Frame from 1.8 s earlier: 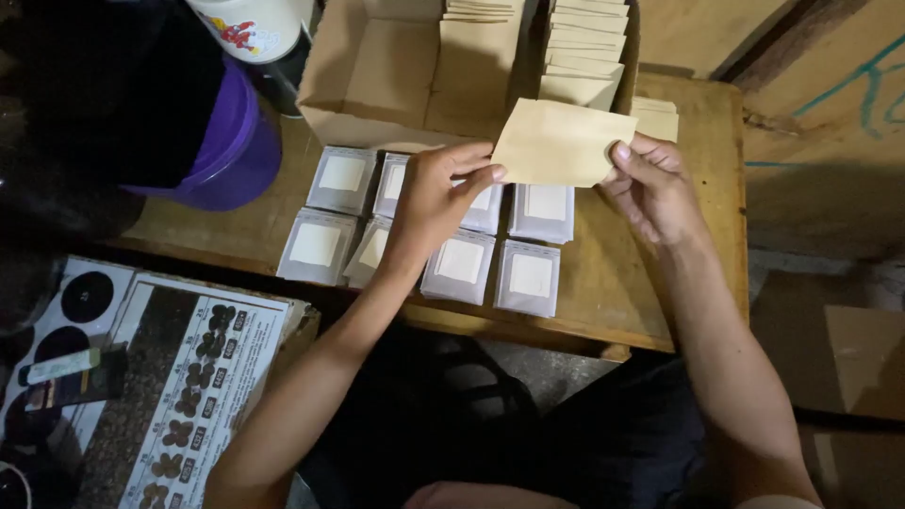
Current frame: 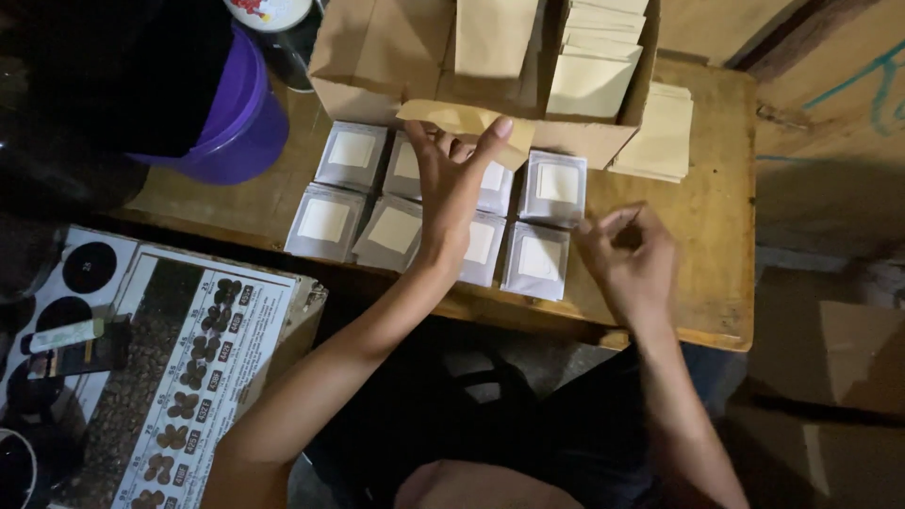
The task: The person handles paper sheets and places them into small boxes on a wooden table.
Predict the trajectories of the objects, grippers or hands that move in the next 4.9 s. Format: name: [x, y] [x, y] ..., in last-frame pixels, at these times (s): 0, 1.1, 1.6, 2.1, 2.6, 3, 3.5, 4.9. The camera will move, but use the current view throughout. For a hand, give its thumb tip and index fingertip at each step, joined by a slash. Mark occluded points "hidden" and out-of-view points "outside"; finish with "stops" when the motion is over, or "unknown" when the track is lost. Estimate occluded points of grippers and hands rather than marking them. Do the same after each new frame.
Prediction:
tan paper envelope: [464, 124] [448, 119] [440, 109] [443, 110] [454, 115] [476, 134] [535, 117] [545, 164]
white filter sachet: [537, 260] [588, 233] [539, 126] [548, 143] [539, 144] hidden hidden hidden
left hand: [508, 128]/[412, 104] [475, 115]/[400, 90] [436, 94]/[374, 96] [470, 102]/[405, 89] [480, 91]/[384, 96] [506, 107]/[412, 107] [482, 123]/[472, 105] [520, 142]/[516, 125]
right hand: [623, 206]/[629, 219] [584, 258]/[596, 230] [533, 130]/[539, 117] [526, 142]/[528, 127] [525, 145]/[536, 136] [541, 158]/[556, 110] [570, 125]/[633, 69] [552, 134]/[563, 130]

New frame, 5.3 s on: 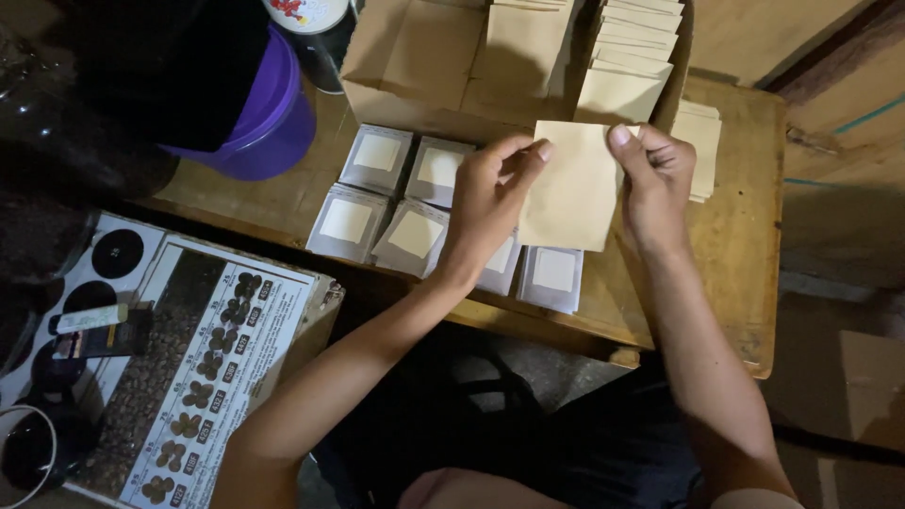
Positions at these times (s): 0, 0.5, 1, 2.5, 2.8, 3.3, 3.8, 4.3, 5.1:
tan paper envelope: [571, 185] [565, 187] [563, 119] [523, 57] stops
left hand: [552, 151]/[551, 156] [545, 160]/[547, 167] [541, 94]/[529, 89] [475, 53]/[485, 31] [473, 55]/[487, 57] [478, 59]/[494, 60] [478, 46]/[482, 60] [526, 45]/[529, 33] [527, 116]/[527, 105]
right hand: [611, 129]/[608, 160] [604, 133]/[607, 161] [615, 82]/[627, 92] [577, 46]/[571, 17] [576, 52]/[570, 18] [576, 45]/[569, 14] [624, 26]/[604, 23] [763, 89]/[765, 90] [705, 146]/[732, 142]

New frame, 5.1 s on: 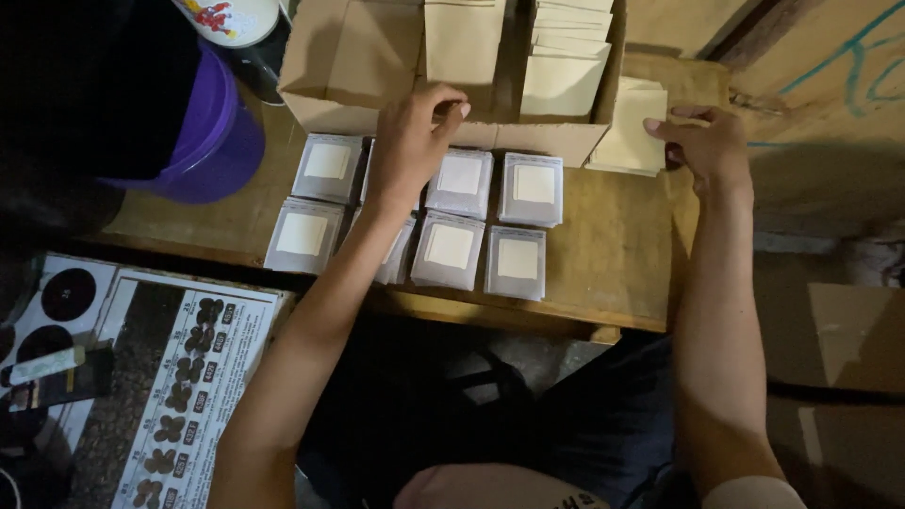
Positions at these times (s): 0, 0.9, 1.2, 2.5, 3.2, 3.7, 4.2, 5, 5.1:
tan paper envelope: [632, 130] [561, 124] [530, 146] [512, 149] [521, 144] [506, 163] [526, 127] [466, 149] [468, 151]
left hand: [466, 109]/[466, 99] [525, 137]/[522, 125] [493, 161]/[494, 161] [476, 149]/[478, 156] [476, 156]/[483, 157] [457, 147]/[469, 141] [475, 163]/[457, 124] [504, 165]/[400, 115] [505, 164]/[405, 117]
right hand: [649, 121]/[674, 115] [562, 157]/[573, 117] [570, 132]/[585, 119] [553, 143]/[560, 149] [558, 148]/[546, 129] [582, 179]/[555, 149] [599, 159]/[559, 112] [492, 226]/[482, 163] [497, 223]/[485, 161]

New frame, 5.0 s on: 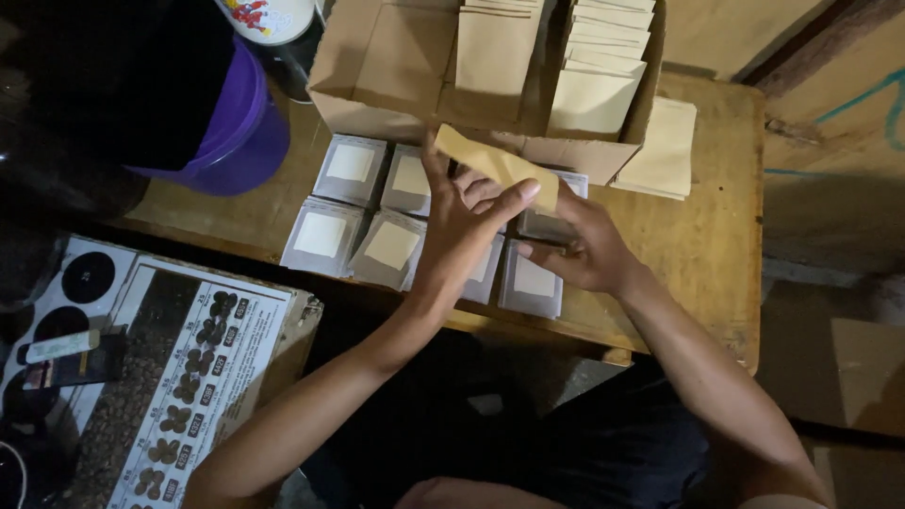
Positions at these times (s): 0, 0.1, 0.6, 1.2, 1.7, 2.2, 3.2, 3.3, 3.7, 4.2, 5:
tan paper envelope: [498, 167] [500, 168] [458, 156] [439, 159] [427, 159] [425, 159] [483, 197] [488, 196] [494, 201] [498, 207] [532, 224]
white filter sachet: [533, 279] [533, 279] [533, 279] [533, 279] [533, 279] [535, 280] [596, 243] [594, 244] [584, 243] [576, 242] hidden
left hand: [537, 187]/[431, 126] [539, 187]/[437, 128] [481, 142]/[397, 128] [448, 155]/[381, 123] [431, 150]/[374, 120] [431, 148]/[374, 122] [488, 181]/[445, 167] [497, 187]/[447, 167] [532, 205]/[448, 160] [526, 202]/[458, 168] [532, 212]/[510, 192]
right hand: [516, 244]/[511, 181] [521, 242]/[515, 179] [556, 184]/[561, 178] [621, 167]/[625, 163] [514, 299]/[563, 284] [516, 307]/[568, 267] [575, 256]/[593, 247] [571, 256]/[587, 247] [565, 252]/[569, 245] [556, 250]/[573, 243] [547, 250]/[598, 234]

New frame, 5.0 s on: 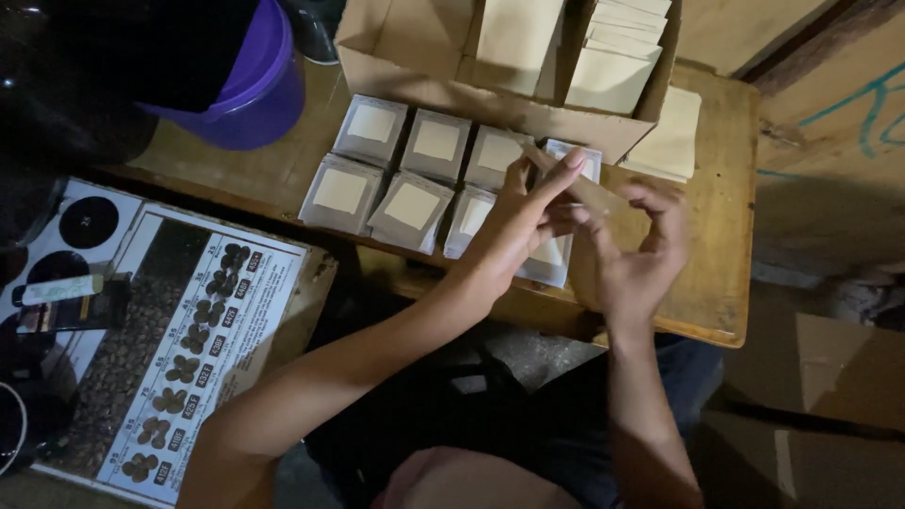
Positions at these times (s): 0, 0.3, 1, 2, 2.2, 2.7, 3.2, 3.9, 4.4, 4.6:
tan paper envelope: [568, 178] [626, 192] [600, 172] [525, 26] [518, 34] [514, 47] [513, 41] [515, 48] stops
left hand: [588, 151]/[542, 152] [555, 146]/[521, 112] [572, 160]/[575, 148] [499, 2]/[497, 13] [485, 11]/[483, 35] [480, 28]/[485, 49] [478, 21]/[478, 47] [467, 46]/[469, 63] [475, 44]/[475, 68] [475, 50]/[472, 70]
right hand: [578, 205]/[630, 190] [670, 179]/[672, 178] [663, 143]/[667, 145] outside [590, 18]/outside [581, 39]/[576, 5] [583, 35]/[579, 12] [571, 50]/[578, 20] [573, 44]/[575, 14] [564, 51]/[578, 4]

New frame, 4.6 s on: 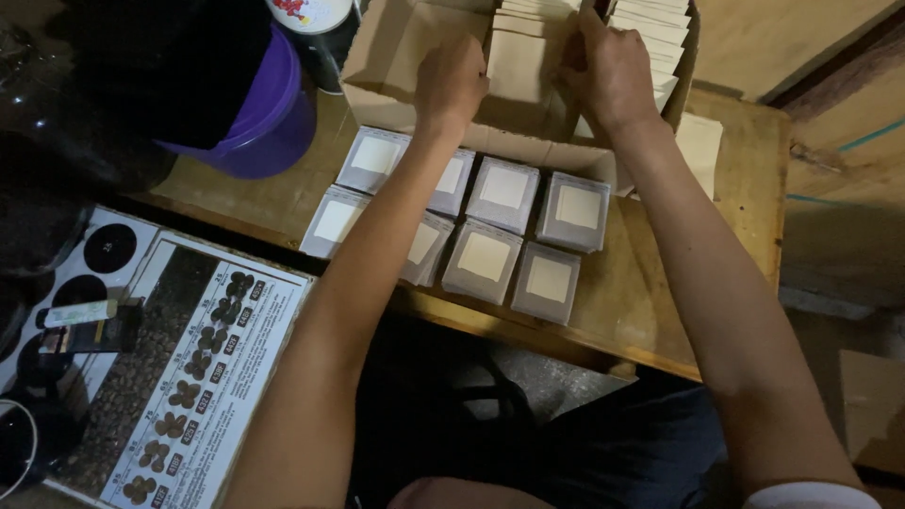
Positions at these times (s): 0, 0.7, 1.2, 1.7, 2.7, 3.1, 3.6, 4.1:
tan paper envelope: [697, 151] [697, 151] [697, 151] [697, 151] [714, 167] [744, 112] [618, 162] [580, 183]
left hand: [478, 77]/[473, 98] [472, 83]/[467, 96] [472, 79]/[472, 88] [479, 73]/[471, 77] [474, 28]/outside [636, 158]/[629, 89] [584, 185]/[568, 155] [550, 191]/[537, 186]
right hand: [568, 78]/[581, 31] [569, 78]/[580, 47] [629, 6]/[617, 36] [795, 69]/[802, 69] [736, 137]/[763, 135] [776, 119]/[786, 122] [668, 150]/[678, 135] [622, 175]/[635, 136]

